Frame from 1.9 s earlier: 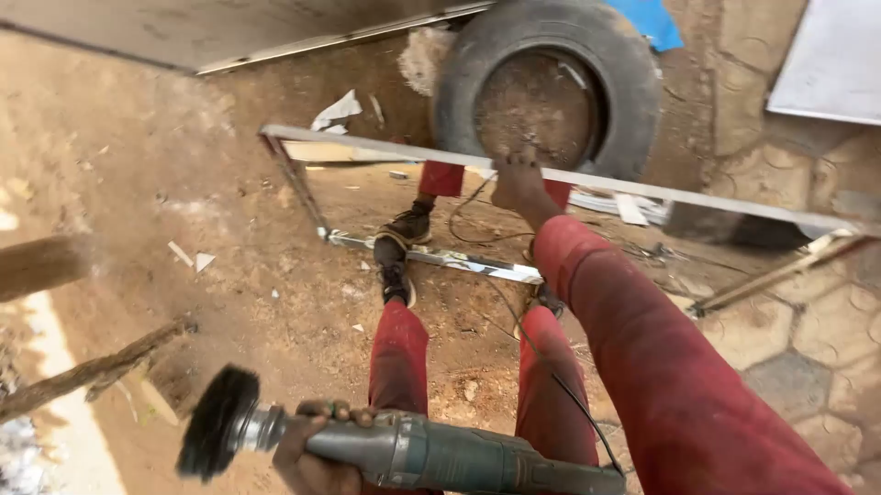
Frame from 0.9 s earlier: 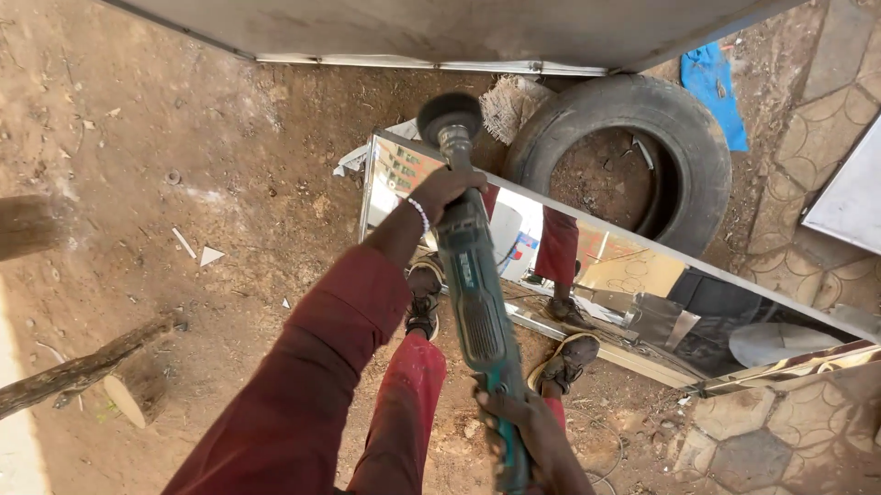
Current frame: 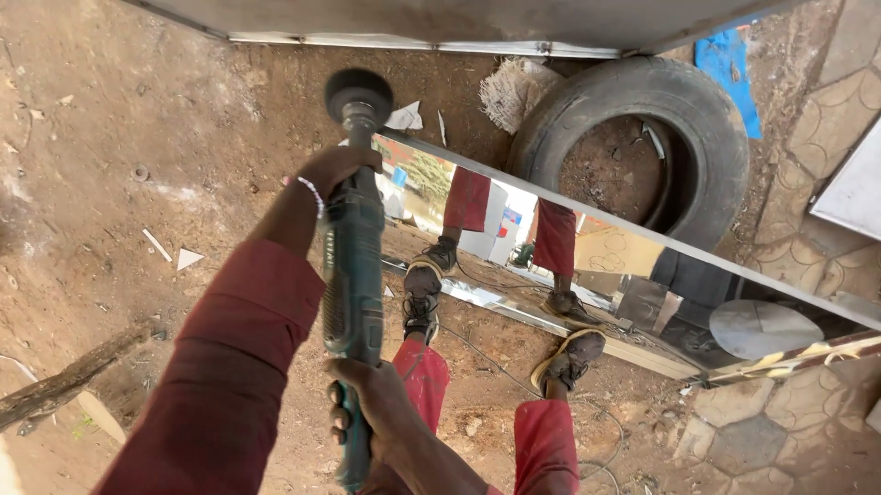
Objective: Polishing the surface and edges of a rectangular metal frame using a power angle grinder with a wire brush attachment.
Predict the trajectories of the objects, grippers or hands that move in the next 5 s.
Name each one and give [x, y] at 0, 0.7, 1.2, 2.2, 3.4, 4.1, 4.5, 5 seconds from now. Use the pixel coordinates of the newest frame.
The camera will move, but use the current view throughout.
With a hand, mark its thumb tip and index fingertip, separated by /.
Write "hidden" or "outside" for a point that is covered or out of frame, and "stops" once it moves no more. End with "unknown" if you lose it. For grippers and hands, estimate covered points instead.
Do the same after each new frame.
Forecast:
green angle grinder with black wheel: [354, 261] [367, 268] [360, 260] [375, 261] [460, 301] [437, 293] [461, 289] [452, 290]
left hand: [382, 170]/[373, 174] [395, 175]/[386, 180] [385, 164]/[378, 167] [403, 170]/[396, 171] [492, 213]/[485, 213] [451, 191]/[462, 196] [495, 195]/[487, 195] [487, 192]/[481, 192]
right hand: [323, 372]/[326, 376] [332, 375]/[341, 381] [327, 367]/[332, 374] [336, 369]/[344, 373] [420, 408]/[426, 410] [408, 392]/[415, 402] [427, 382]/[438, 396] [415, 381]/[423, 394]

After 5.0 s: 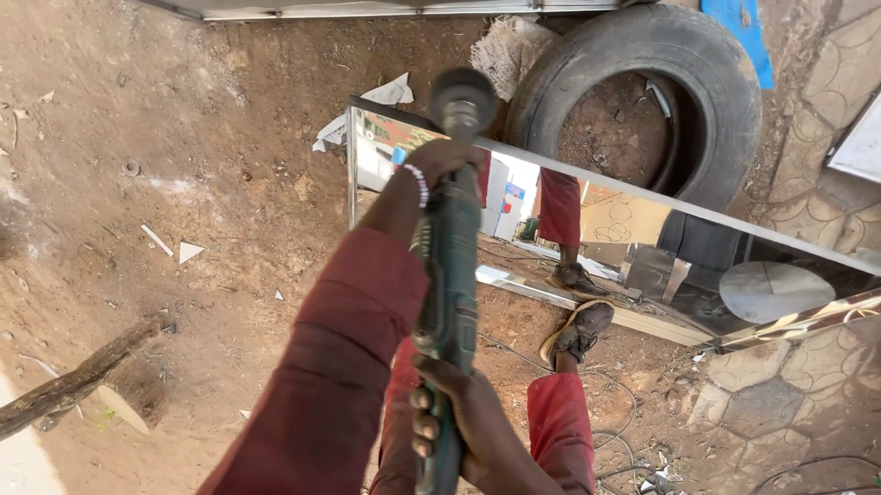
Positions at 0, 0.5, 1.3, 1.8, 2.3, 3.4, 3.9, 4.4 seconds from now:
green angle grinder with black wheel: [450, 268] [346, 245] [489, 283] [576, 305] [510, 287] [542, 302] stops
left hand: [483, 165]/[477, 165] [369, 142]/[355, 148] [513, 186]/[505, 189] [609, 219]/[587, 210] [537, 193]/[523, 193] [568, 211]/[557, 209] [561, 208]/[551, 205] [560, 211]/[551, 207]
right hand: [414, 363]/[423, 376] [312, 348]/[325, 361] [463, 390]/[472, 396] [540, 409]/[551, 420] [488, 420]/[497, 431] [506, 421]/[525, 441] [519, 431]/[536, 448] [508, 421]/[524, 441]

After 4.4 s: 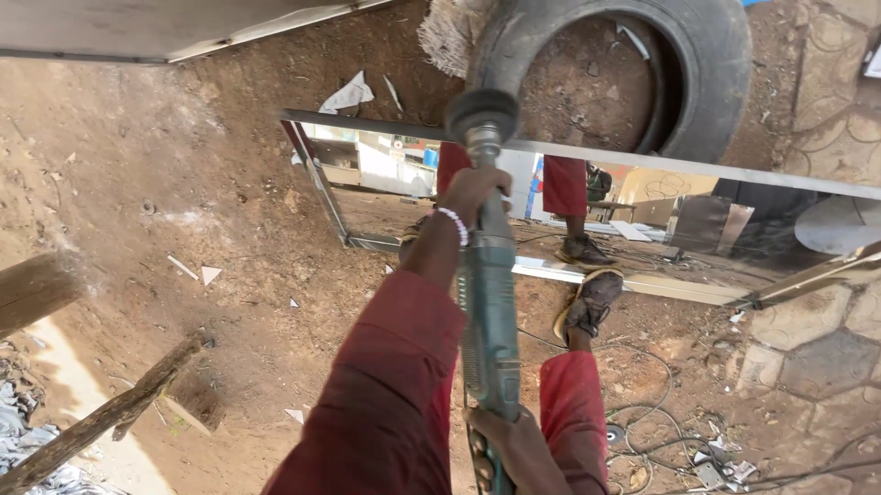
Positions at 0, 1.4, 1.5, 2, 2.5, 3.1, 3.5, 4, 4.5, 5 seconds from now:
green angle grinder with black wheel: [489, 292] [387, 282] [446, 292] [394, 284] [391, 279] [311, 261] [327, 316] [423, 319] [441, 299] [419, 285]
green polishing compound bar: hidden hidden hidden hidden hidden hidden hidden hidden [449, 154] [409, 116]
left hand: [508, 192]/[505, 189] [410, 187]/[409, 175] [471, 192]/[473, 184] [419, 174]/[417, 178] [417, 173]/[416, 175] [326, 158]/[323, 155] [279, 249]/[273, 246] [399, 282]/[381, 272] [409, 270]/[395, 259] [392, 263]/[380, 257]
right hand: [460, 414]/[477, 432] [351, 399]/[363, 404] [393, 401]/[405, 415] [361, 399]/[369, 406] [349, 393]/[360, 399] [281, 375]/[298, 381] [403, 331]/[411, 331] [366, 260]/[359, 254] [443, 148]/[445, 146] [405, 112]/[407, 102]

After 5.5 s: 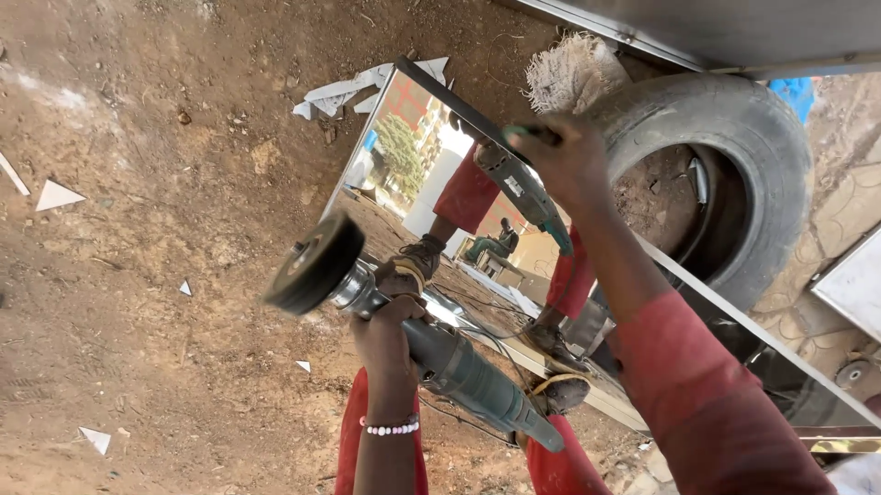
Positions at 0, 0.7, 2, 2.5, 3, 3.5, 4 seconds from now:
green angle grinder with black wheel: [438, 355] [434, 354] [436, 356] [445, 358] [482, 425] [542, 409] [330, 286]
green polishing compound bar: [518, 133] [467, 100] [536, 164] [434, 297] hidden hidden hidden
left hand: [419, 313]/[395, 276] [424, 315]/[405, 294] [432, 319]/[408, 296] [452, 318]/[453, 302] [484, 366]/[518, 333] [593, 287]/[571, 273] [385, 140]/[376, 138]
right hand: [507, 138]/[511, 128] [450, 99]/[471, 106] [524, 162]/[524, 158] [468, 319]/[450, 303] outside outside outside

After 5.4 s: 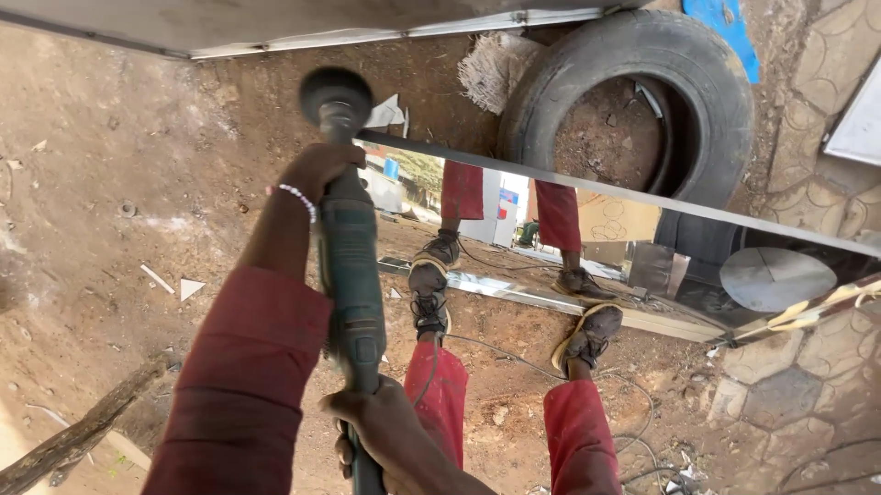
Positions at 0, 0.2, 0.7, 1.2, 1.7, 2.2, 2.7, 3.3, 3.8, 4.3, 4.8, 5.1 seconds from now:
green angle grinder with black wheel: [351, 268] [406, 285] [527, 312] [538, 304] [468, 297] [649, 333] [651, 340] [635, 341] [581, 332] [683, 347] [670, 339] [726, 358]
left hand: [370, 166]/[364, 167] [414, 181]/[419, 179] [544, 204]/[540, 205] [551, 205]/[541, 204] [466, 198]/[465, 191] [659, 238]/[642, 232] [656, 239]/[640, 234] [650, 247]/[621, 233] [598, 234]/[568, 225] [699, 253]/[675, 241] [682, 245]/[640, 233] [736, 263]/[706, 250]
right hand: [325, 408]/[344, 405] [376, 420]/[392, 430] [498, 436]/[515, 447] [506, 430]/[521, 444] [475, 438]/[473, 422] [631, 457]/[645, 465] [646, 465]/[654, 466] [628, 481]/[642, 481] [583, 473]/[595, 473] [671, 471]/[679, 464] [684, 480]/[693, 478] [719, 482]/[722, 484]

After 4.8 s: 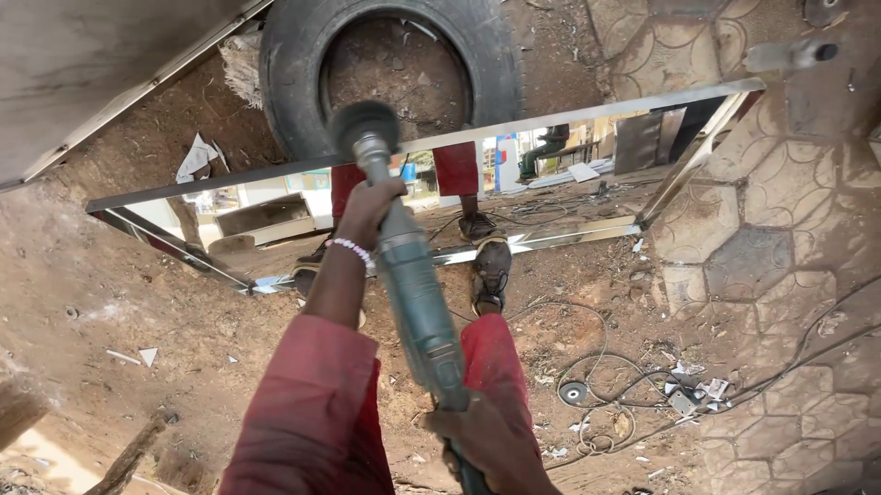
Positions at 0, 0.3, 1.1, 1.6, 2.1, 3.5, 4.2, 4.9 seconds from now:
green angle grinder with black wheel: [413, 289] [492, 285] [303, 314] [225, 335] [364, 298] [439, 283] [313, 306] [147, 322]
left hand: [413, 190]/[393, 189] [491, 182]/[479, 175] [298, 213]/[292, 210] [218, 252]/[220, 256] [361, 198]/[349, 196] [432, 185]/[413, 182] [307, 210]/[306, 207] [140, 229]/[145, 230]
right hand: [426, 423]/[443, 417] [480, 412]/[494, 411] [299, 441]/[319, 437] [232, 468]/[246, 464] [373, 427]/[395, 428] [442, 406]/[467, 414] [303, 424]/[328, 427] [145, 432]/[170, 433]

